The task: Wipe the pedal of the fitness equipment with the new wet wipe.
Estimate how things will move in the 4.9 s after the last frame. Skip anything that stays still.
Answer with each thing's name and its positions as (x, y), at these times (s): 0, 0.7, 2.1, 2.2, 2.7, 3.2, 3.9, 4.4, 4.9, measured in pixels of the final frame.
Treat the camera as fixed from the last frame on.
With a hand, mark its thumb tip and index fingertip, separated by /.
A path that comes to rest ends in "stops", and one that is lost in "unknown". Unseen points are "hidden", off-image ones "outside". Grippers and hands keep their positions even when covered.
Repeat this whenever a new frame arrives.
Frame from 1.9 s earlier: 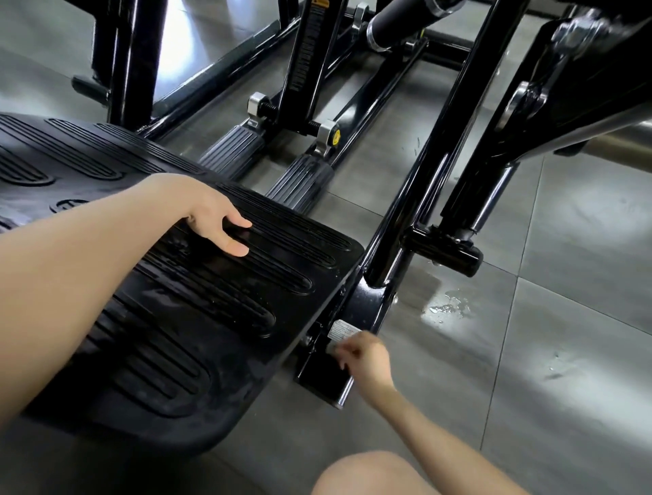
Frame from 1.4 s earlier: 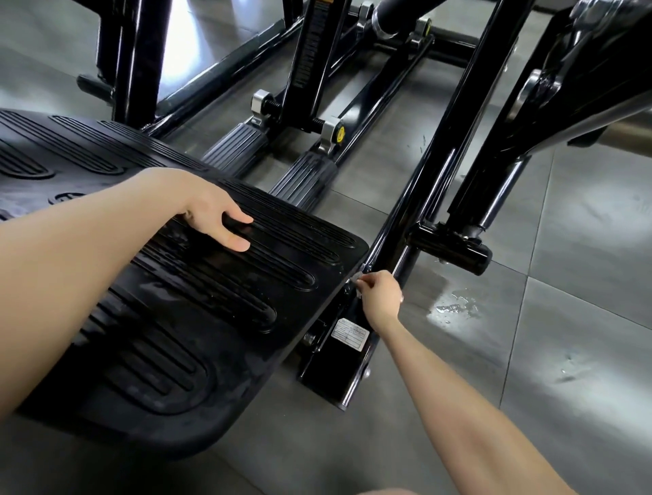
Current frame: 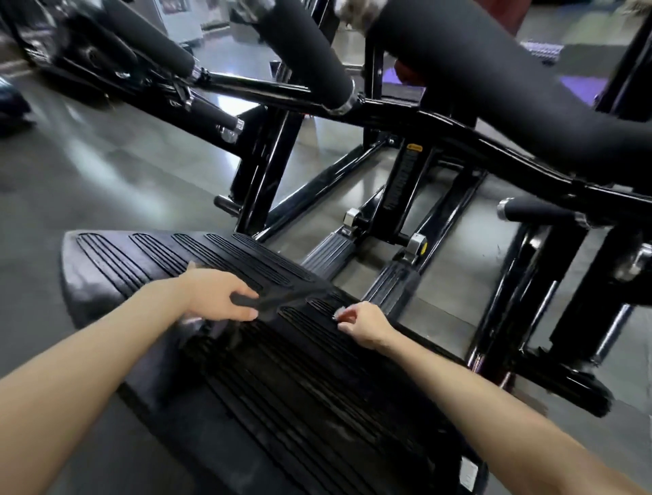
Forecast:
crumpled white wet wipe: (339, 314) (267, 303) (259, 296) (275, 286) (304, 285) (312, 281) (283, 283) (257, 297) (203, 307)
left hand: (269, 314)/(263, 297) (182, 275)/(192, 269) (207, 283)/(219, 279) (207, 286)/(220, 279) (208, 293)/(221, 279) (207, 293)/(222, 279) (200, 289)/(222, 279) (178, 278)/(189, 266) (145, 249)/(157, 240)
right hand: (343, 324)/(337, 319) (262, 302)/(265, 301) (260, 300)/(260, 300) (277, 291)/(277, 291) (303, 289)/(304, 290) (312, 284)/(313, 286) (285, 287)/(284, 288) (258, 299)/(260, 302) (210, 310)/(209, 310)

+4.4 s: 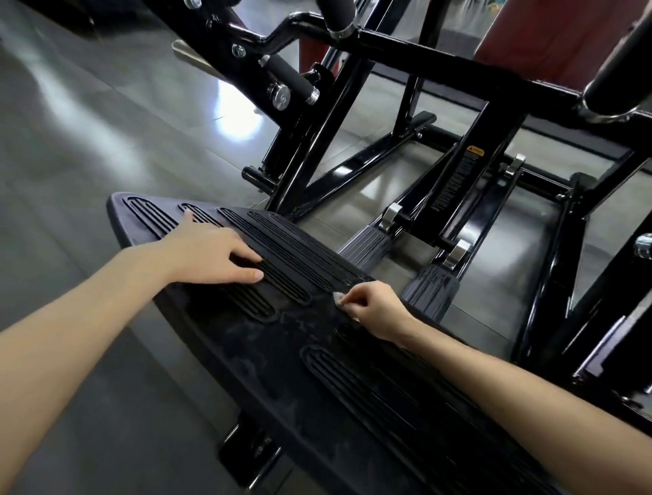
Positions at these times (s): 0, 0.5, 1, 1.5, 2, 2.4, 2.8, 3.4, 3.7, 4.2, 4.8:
crumpled white wet wipe: (339, 300) (296, 310) (276, 298) (268, 289) (254, 242) (261, 246) (256, 244) (222, 218) (231, 222) (215, 206) (294, 249)
left hand: (270, 273)/(268, 256) (236, 234)/(236, 222) (228, 230)/(231, 215) (218, 210)/(212, 231) (201, 198)/(201, 208) (207, 200)/(209, 211) (211, 198)/(212, 211) (189, 185)/(199, 197) (202, 198)/(202, 225) (208, 205)/(201, 233) (212, 208)/(202, 234)
right hand: (342, 303)/(341, 306) (305, 315)/(301, 314) (277, 301)/(280, 308) (273, 288)/(269, 293) (267, 250)/(258, 249) (266, 255)/(255, 241) (251, 246)/(250, 244) (216, 217)/(220, 221) (219, 218)/(223, 222) (207, 202)/(211, 206) (286, 245)/(289, 250)

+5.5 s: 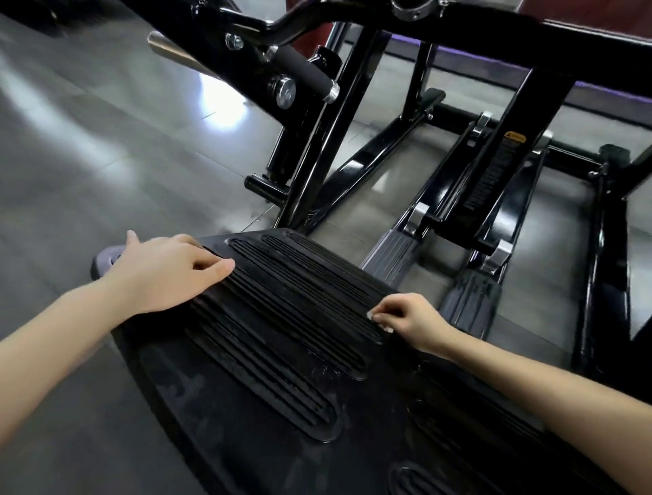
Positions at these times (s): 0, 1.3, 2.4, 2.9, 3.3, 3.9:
crumpled white wet wipe: (378, 320) (357, 292) (367, 311) (409, 306) (413, 332) (411, 330)
left hand: (236, 258)/(232, 268) (299, 298)/(297, 280) stops
right hand: (374, 320)/(371, 322) (352, 285)/(354, 291) (361, 302)/(360, 306) (411, 304)/(404, 303) (406, 326)/(405, 330) (429, 322)/(404, 318)

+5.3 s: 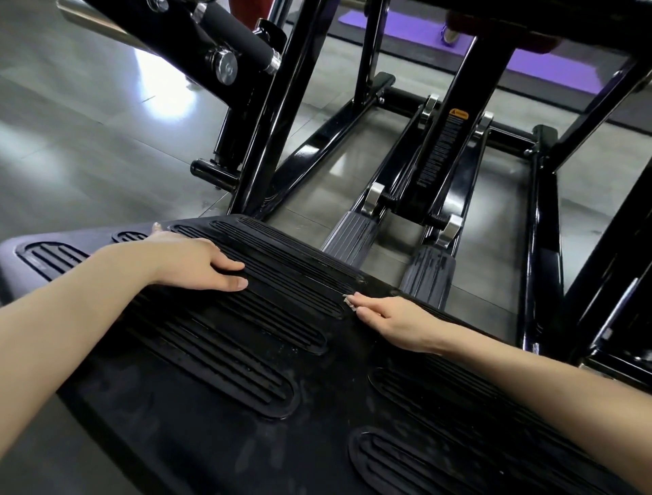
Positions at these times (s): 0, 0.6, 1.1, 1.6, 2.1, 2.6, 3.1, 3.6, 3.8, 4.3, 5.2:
crumpled white wet wipe: (350, 302) (361, 330) (303, 321) (342, 306) (317, 358) (150, 447) hidden outside (21, 123) (83, 132) hidden
left hand: (252, 278)/(248, 263) (253, 279)/(248, 264) (253, 280)/(248, 267) (166, 290)/(194, 281) (113, 305)/(143, 293) unknown
right hand: (354, 309)/(343, 293) (362, 326)/(349, 319) (319, 316)/(295, 306) (362, 319)/(336, 303) (336, 371)/(305, 356) (188, 481)/(166, 361) unknown

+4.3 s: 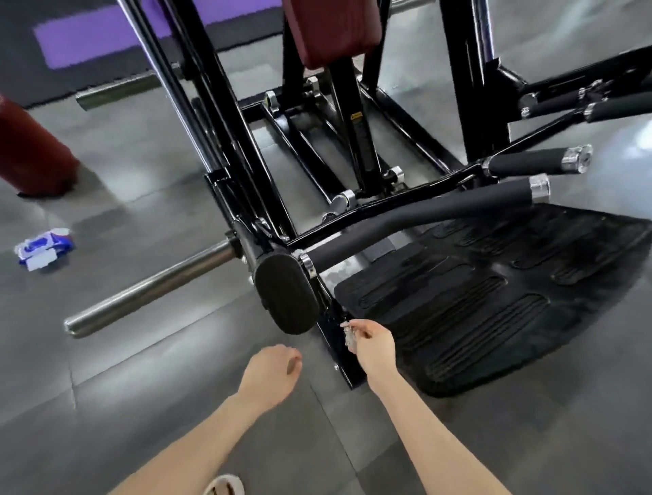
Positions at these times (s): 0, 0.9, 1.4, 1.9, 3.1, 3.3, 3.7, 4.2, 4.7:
crumpled white wet wipe: (349, 336) hidden hidden hidden hidden hidden hidden hidden (303, 310)
left hand: (299, 356)/(302, 358) (297, 330)/(297, 325) (299, 308)/(307, 299) (304, 304)/(315, 292) (309, 333)/(323, 320) (302, 329)/(312, 326) (278, 330)/(285, 327) (266, 327)/(275, 316) (264, 333)/(269, 328)
right hand: (359, 334)/(346, 326) (333, 352)/(343, 339) (327, 333)/(339, 320) (316, 324)/(329, 309) (353, 372)/(355, 364) (333, 362)/(343, 351) (325, 347)/(323, 324) (312, 332)/(308, 313) (312, 316)/(307, 310)

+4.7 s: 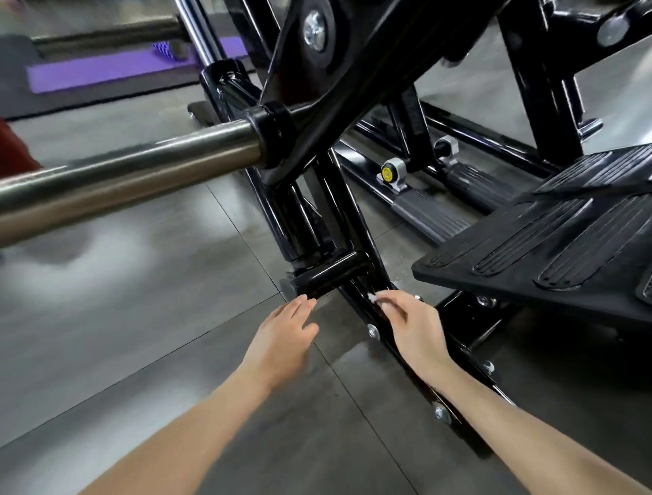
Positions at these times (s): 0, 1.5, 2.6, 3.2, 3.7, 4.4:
crumpled white wet wipe: (373, 298) (296, 275) (464, 260) (487, 233) (496, 222) (478, 230)
left hand: (301, 351)/(309, 342) (260, 314)/(275, 304) (385, 274)/(400, 232) (396, 285)/(422, 249) (397, 282)/(424, 249) (390, 292)/(425, 271)
right hand: (393, 306)/(380, 297) (306, 314)/(298, 272) (482, 255)/(464, 260) (507, 230)/(488, 235) (498, 229)/(498, 223) (481, 229)/(489, 231)

